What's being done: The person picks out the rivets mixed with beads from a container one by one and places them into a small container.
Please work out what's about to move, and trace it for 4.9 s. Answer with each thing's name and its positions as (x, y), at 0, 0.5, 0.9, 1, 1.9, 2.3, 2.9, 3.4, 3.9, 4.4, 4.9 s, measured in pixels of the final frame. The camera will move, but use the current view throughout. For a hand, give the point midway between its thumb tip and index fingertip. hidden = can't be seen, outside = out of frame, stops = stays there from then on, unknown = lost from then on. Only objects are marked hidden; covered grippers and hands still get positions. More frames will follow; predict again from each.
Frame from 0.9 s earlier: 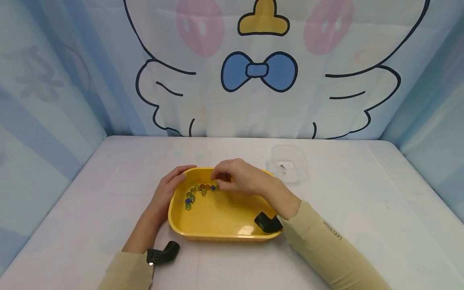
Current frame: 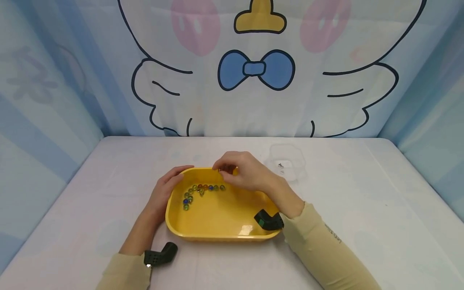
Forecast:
small metal rivet: (218, 170) (226, 162) (239, 153) (244, 151) (267, 143) (277, 139) (284, 146) (281, 172) (281, 172) (281, 172) hidden
right hand: (219, 172) (225, 163) (240, 154) (245, 151) (268, 143) (278, 140) (286, 146) (288, 145) (279, 143) (268, 144) (254, 146)

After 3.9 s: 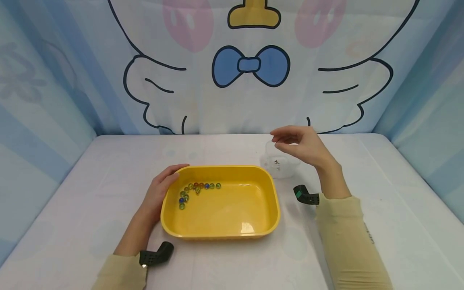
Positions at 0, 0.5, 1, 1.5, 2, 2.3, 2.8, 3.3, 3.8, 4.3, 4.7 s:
right hand: (275, 140) (264, 142) (250, 144) (237, 146) (225, 151) (216, 157) (207, 168) (206, 176) (204, 184) (199, 191) (200, 193)

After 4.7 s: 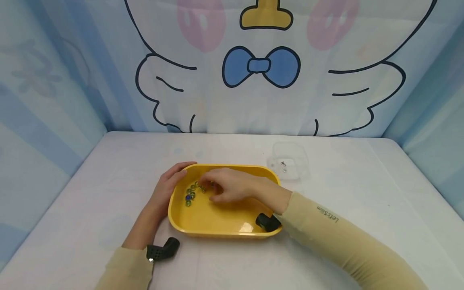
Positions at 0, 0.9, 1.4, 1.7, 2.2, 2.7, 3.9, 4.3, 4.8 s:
small metal rivet: (204, 189) hidden hidden hidden hidden hidden hidden (213, 202) (214, 190)
right hand: (207, 191) (205, 196) (204, 196) (205, 200) (208, 203) (213, 202) (220, 200) (216, 200) (216, 191)

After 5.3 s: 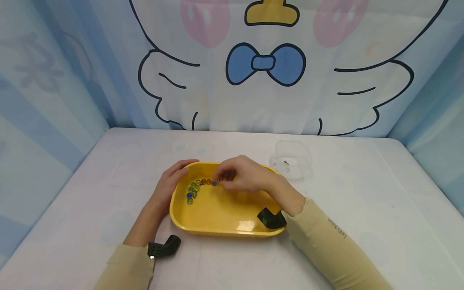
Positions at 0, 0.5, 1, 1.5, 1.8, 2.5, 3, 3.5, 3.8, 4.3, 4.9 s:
small metal rivet: (218, 182) (222, 175) (224, 168) (238, 157) (250, 150) (267, 142) (284, 139) (290, 142) (291, 144) (288, 171) hidden
right hand: (220, 183) (223, 176) (225, 169) (239, 158) (251, 151) (270, 143) (284, 139) (291, 143) stops

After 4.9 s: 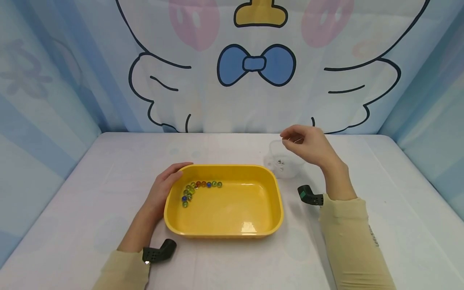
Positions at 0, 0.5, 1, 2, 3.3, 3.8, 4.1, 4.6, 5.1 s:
right hand: (284, 140) (275, 140) (261, 144) (233, 153) (214, 183) (207, 191) (205, 191) (202, 190) (200, 193)

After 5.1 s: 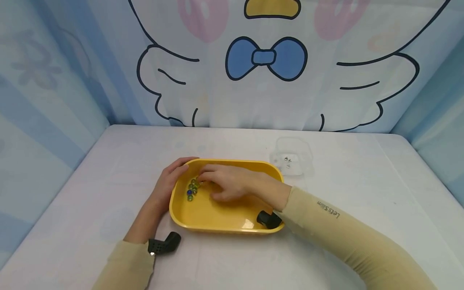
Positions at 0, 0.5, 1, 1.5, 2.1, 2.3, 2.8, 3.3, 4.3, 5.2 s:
small metal rivet: hidden hidden hidden hidden hidden hidden hidden (212, 181) (223, 167) (234, 152)
right hand: (206, 188) (207, 190) (207, 190) (210, 193) (214, 193) (216, 193) (215, 189) (216, 184) (223, 169) (235, 154)

